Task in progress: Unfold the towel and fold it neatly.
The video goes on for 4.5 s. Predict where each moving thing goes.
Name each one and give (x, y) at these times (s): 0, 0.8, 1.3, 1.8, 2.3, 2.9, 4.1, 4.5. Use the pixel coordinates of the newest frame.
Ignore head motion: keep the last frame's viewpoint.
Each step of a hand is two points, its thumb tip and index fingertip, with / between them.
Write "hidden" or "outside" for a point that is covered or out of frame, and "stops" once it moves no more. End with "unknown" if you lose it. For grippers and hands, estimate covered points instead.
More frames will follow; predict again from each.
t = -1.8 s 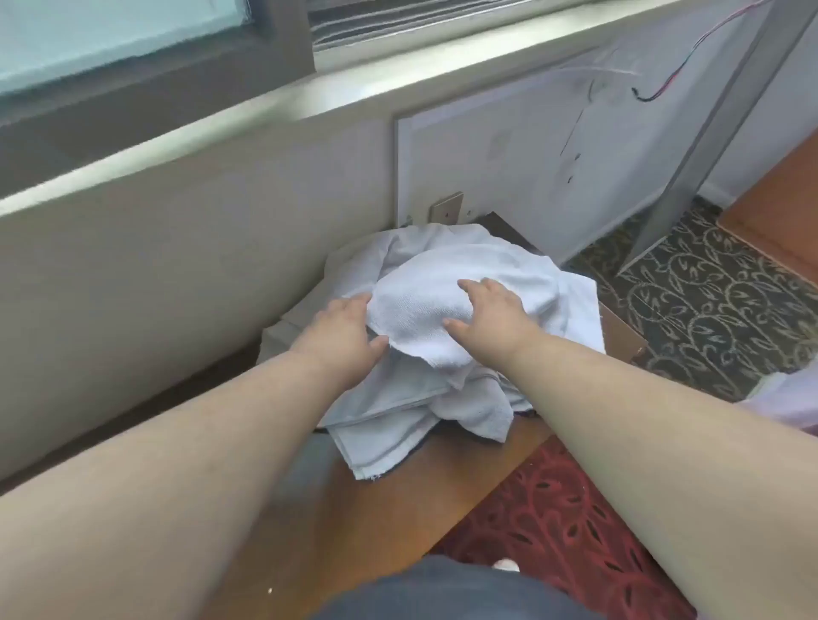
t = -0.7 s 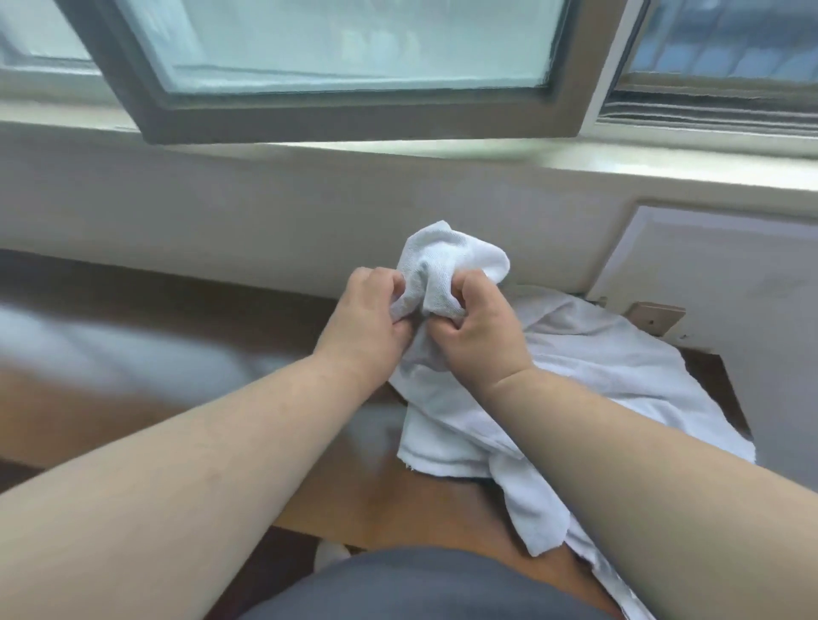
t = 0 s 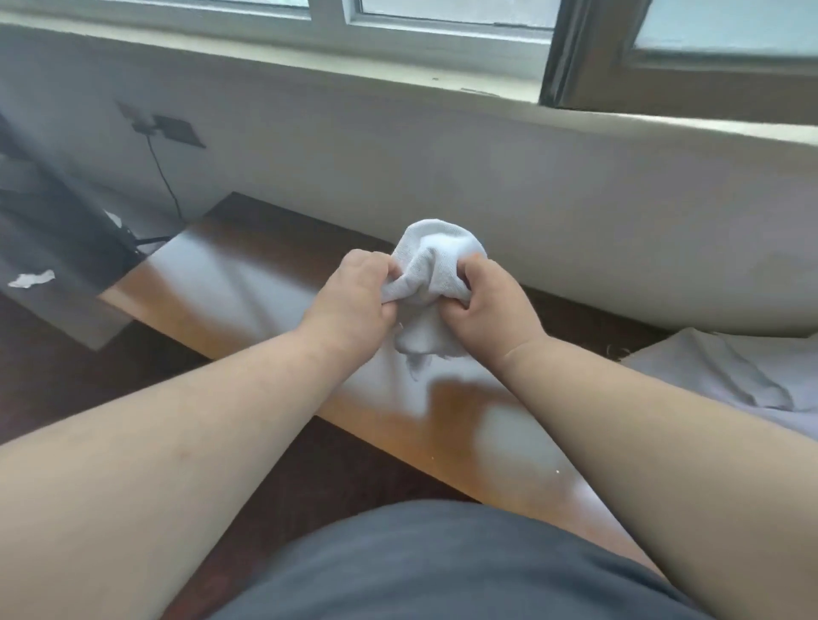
small white towel: (432, 281) (387, 337) (393, 353) (357, 346) (374, 316) (377, 321) (435, 335) (482, 326)
left hand: (386, 300)/(399, 288) (346, 354)/(351, 331) (398, 316)/(399, 290) (405, 323)/(416, 314) (393, 263)/(394, 264) (421, 279)/(425, 282) (492, 294)/(480, 305) (525, 262)/(525, 275)
right hand: (452, 298)/(454, 295) (392, 392)/(397, 355) (433, 343)/(441, 340) (402, 333)/(393, 323) (424, 323)/(432, 325) (409, 343)/(421, 353) (529, 324)/(498, 323) (427, 335)/(427, 345)

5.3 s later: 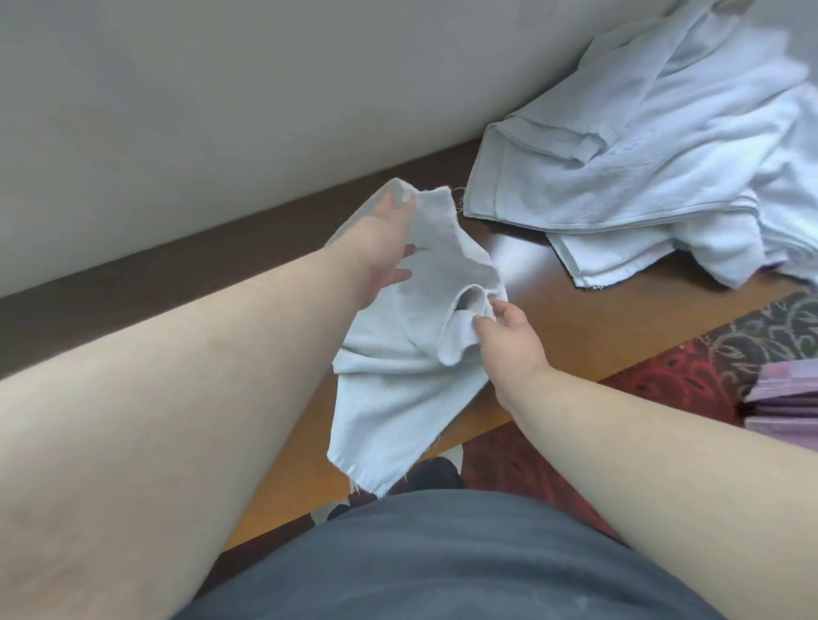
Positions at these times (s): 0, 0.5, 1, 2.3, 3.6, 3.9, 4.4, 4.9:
small white towel: (409, 332) (394, 332) (368, 332) (243, 396) (133, 425) (187, 393) (222, 332) (263, 289)
left hand: (407, 191)/(399, 193) (321, 335)/(281, 342) (329, 368)/(312, 369) (111, 434)/(103, 412) outside (48, 443)/(32, 400) (326, 308)/(330, 284) (356, 255)/(343, 267)
right hand: (480, 316)/(482, 300) (411, 342)/(419, 304) (376, 327)/(359, 294) (165, 394)/(165, 399) (16, 384)/(5, 335) (138, 383)/(134, 343) (376, 374)/(386, 333) (399, 404)/(386, 363)

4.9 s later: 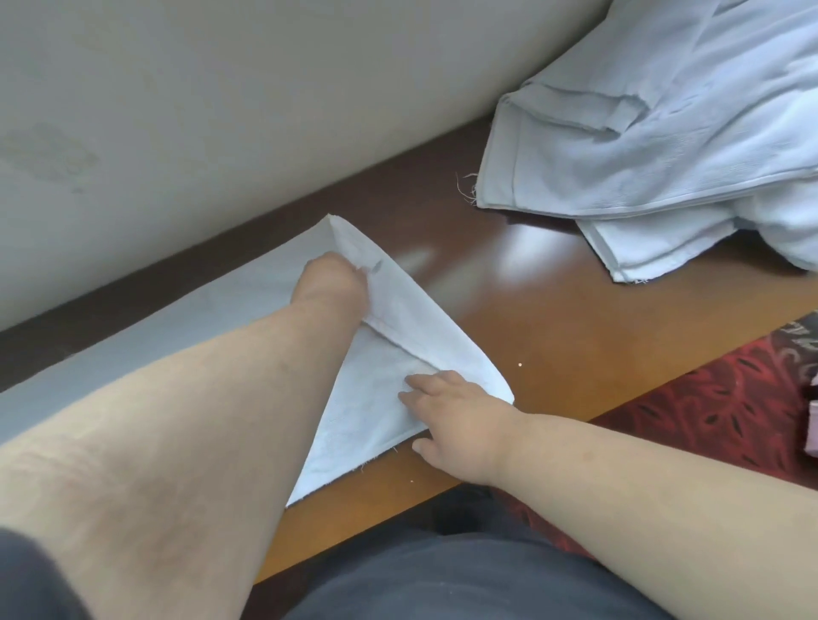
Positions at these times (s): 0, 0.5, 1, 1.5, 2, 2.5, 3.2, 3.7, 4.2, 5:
small white towel: (262, 307) (372, 339) (268, 349) (333, 343) (333, 343) (333, 343) (333, 343) (299, 282) (287, 293) (227, 405)
left hand: (359, 263)/(346, 276) (435, 228)/(446, 209) (321, 349)/(320, 344) (82, 438)/(89, 407) (82, 423)/(67, 382) (128, 432)/(121, 387) (376, 313)/(378, 270) (484, 214)/(450, 226) (444, 214)/(442, 224) (116, 339)/(127, 295)
right hand: (414, 432)/(399, 383) (478, 392)/(472, 354) (437, 382)/(443, 367) (194, 519)/(181, 501) (106, 602)/(118, 534) (234, 429)/(237, 375) (443, 354)/(465, 301) (532, 359)/(556, 324) (504, 384)/(514, 393) (175, 599)/outside

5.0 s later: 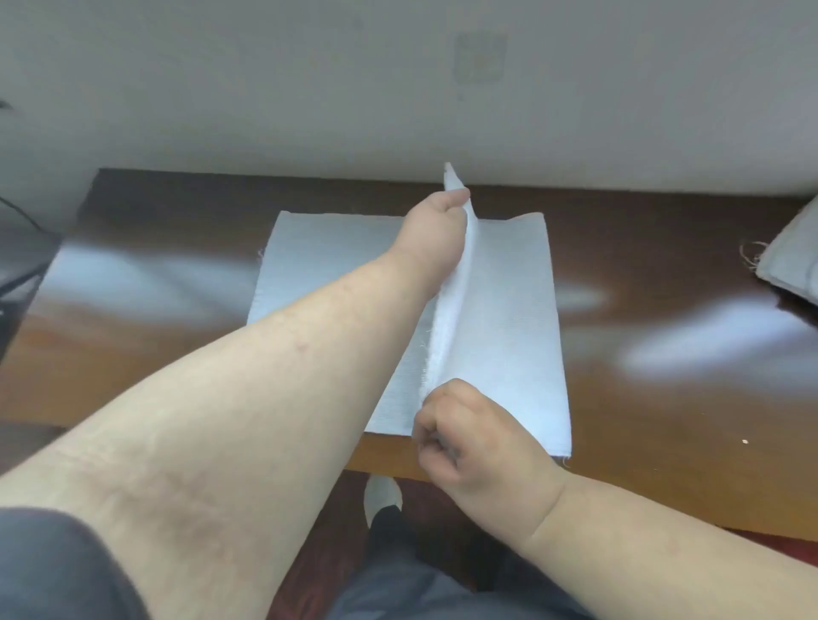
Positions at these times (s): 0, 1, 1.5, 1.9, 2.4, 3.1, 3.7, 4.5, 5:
small white towel: (460, 320) (383, 316) (398, 317) (428, 319) (424, 331) (431, 343) (439, 319) (435, 298) (436, 312)
left hand: (450, 218)/(465, 190) (278, 256)/(287, 223) (381, 321)/(389, 290) (417, 328)/(427, 291) (379, 340)/(379, 309) (365, 228)/(364, 225) (364, 211)/(358, 209) (423, 359)/(418, 319) (357, 427)/(349, 402)
right hand: (431, 438)/(415, 434) (282, 366)/(263, 360) (464, 309)/(459, 281) (469, 366)/(476, 341) (462, 338)/(478, 312) (522, 228)/(528, 231) (533, 210)/(534, 197) (443, 344)/(462, 304) (527, 449)/(538, 396)

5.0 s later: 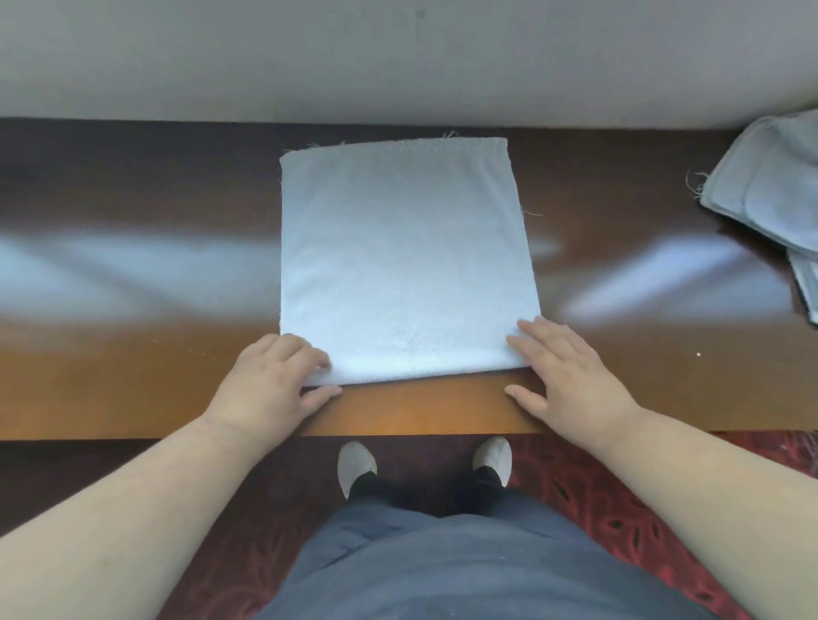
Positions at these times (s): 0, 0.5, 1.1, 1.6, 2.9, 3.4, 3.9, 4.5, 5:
small white towel: (406, 262) (418, 293) (426, 242) (426, 238) (441, 247) (218, 218) outside (51, 173) (20, 150)
left hand: (333, 394)/(321, 369) (283, 403)/(284, 398) (289, 181)/(263, 164) (315, 163)/(286, 142) (312, 237)/(293, 239) (16, 238)/(35, 186) outside outside (18, 188)/(4, 157)
right hand: (509, 390)/(514, 339) (562, 411)/(559, 407) (562, 186)/(567, 177) (538, 183)/(553, 175) (527, 232)/(527, 223) (370, 187)/(325, 139) (165, 139)/(137, 84) (170, 154)/(154, 140) (92, 197)/(94, 153)

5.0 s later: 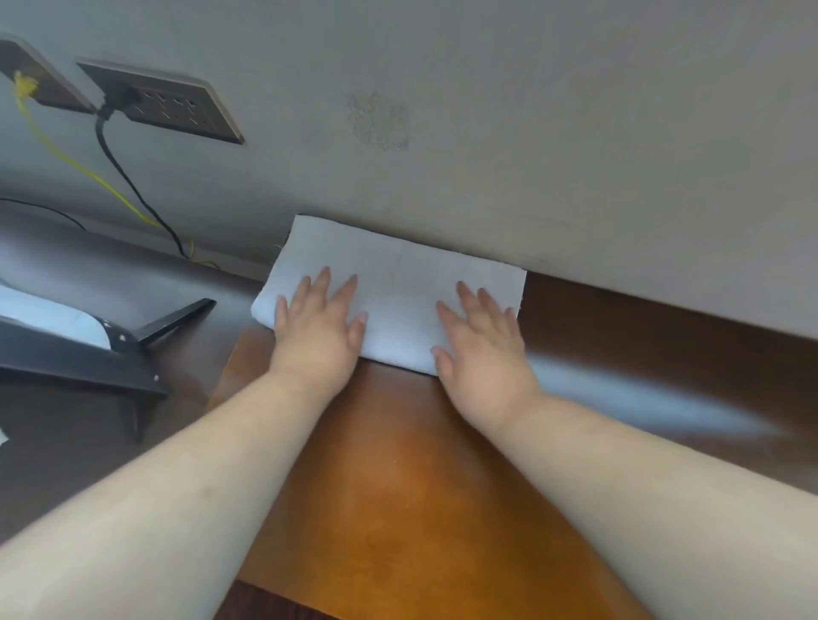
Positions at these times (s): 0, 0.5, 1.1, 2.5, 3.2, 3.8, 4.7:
left hand: (357, 311)/(347, 274) (379, 325)/(353, 283) outside outside outside outside outside
right hand: (434, 347)/(440, 296) (435, 373)/(453, 309) outside outside outside outside unknown

